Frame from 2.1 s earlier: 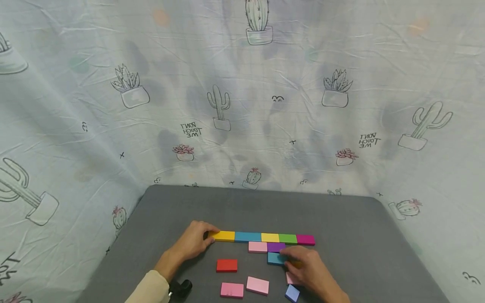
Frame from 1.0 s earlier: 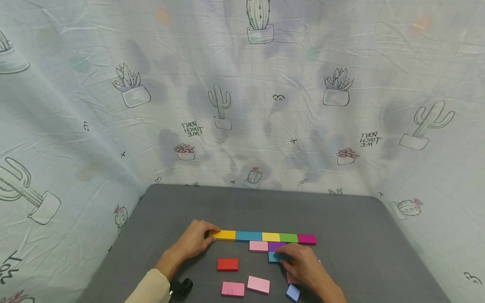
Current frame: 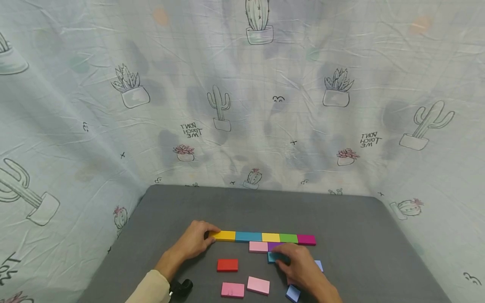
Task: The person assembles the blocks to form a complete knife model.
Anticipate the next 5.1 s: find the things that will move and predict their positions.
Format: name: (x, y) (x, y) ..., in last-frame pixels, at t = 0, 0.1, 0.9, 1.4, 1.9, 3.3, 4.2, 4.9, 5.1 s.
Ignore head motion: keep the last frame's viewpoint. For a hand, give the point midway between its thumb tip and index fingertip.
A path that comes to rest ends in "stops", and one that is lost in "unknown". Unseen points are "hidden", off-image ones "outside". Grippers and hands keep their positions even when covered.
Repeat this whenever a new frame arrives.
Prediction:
light pink rectangular block: (258, 285) (258, 285) (258, 285) (258, 285) (258, 286) (258, 258) stops
right hand: (272, 260) (272, 260) (268, 266) (261, 286) (259, 291) (259, 263) stops

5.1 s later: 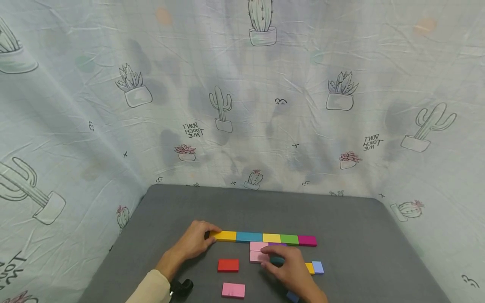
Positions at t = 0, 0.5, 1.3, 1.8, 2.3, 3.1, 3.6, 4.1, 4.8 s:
red rectangular block: (229, 265) (229, 265) (229, 265) (227, 265) (242, 257) (264, 273) (263, 274) (260, 270) (259, 267)
right hand: (257, 260) (243, 264) (229, 269) (226, 270) (244, 261) (265, 278) (263, 282) (259, 279) (259, 275)

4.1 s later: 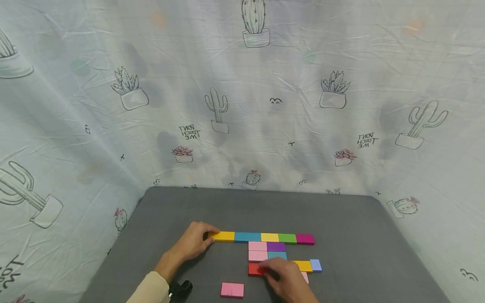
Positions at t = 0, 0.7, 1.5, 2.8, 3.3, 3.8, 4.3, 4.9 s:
small light blue square block: (316, 265) (316, 265) (316, 265) hidden (322, 264) (325, 264) stops
left hand: (214, 239) (214, 239) (243, 256) (252, 266) stops
right hand: (258, 278) (257, 274) (273, 278) (308, 258) (317, 260) (304, 264) (261, 280) (237, 291)

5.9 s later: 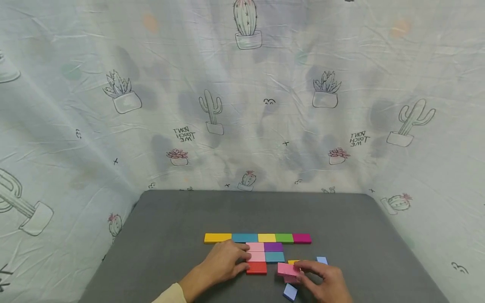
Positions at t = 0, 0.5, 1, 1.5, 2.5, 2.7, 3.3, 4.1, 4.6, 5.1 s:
darker pink rectangular block: (289, 270) (280, 268) (275, 267) stops
right hand: (292, 275) (282, 271) (275, 273) (276, 273) (278, 275) (277, 274) (275, 273) (276, 270) (302, 261) (308, 266)

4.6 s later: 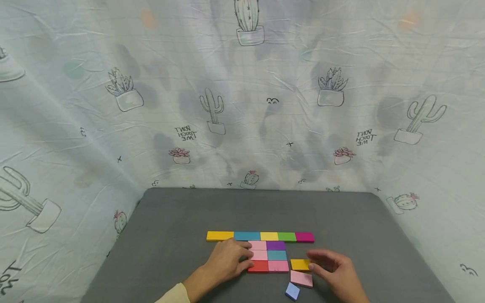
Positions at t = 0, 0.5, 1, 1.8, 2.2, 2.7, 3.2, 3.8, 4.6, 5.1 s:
short golden yellow block: (301, 264) (301, 264) (300, 268) (303, 257) (298, 249) stops
right hand: (305, 261) (311, 266) (305, 268) (312, 257) (304, 250) (299, 251) (297, 251) (298, 250) (316, 275) (305, 282)

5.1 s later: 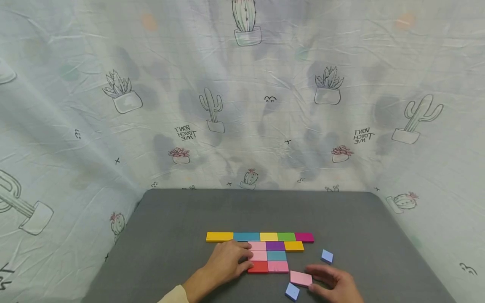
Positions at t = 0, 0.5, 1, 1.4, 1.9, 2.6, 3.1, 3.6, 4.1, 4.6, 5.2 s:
light pink rectangular block: (301, 279) (305, 275) (307, 258) (300, 259) (297, 257) stops
small light blue square block: (327, 256) (327, 256) (327, 256) (327, 256) (327, 256) (327, 256) (327, 256) (327, 256) (327, 256) (327, 257) (316, 245)
right hand: (305, 280) (309, 278) (312, 260) (304, 260) (300, 260) (295, 259) (317, 249) (340, 252) (331, 259) (330, 261) (318, 247)

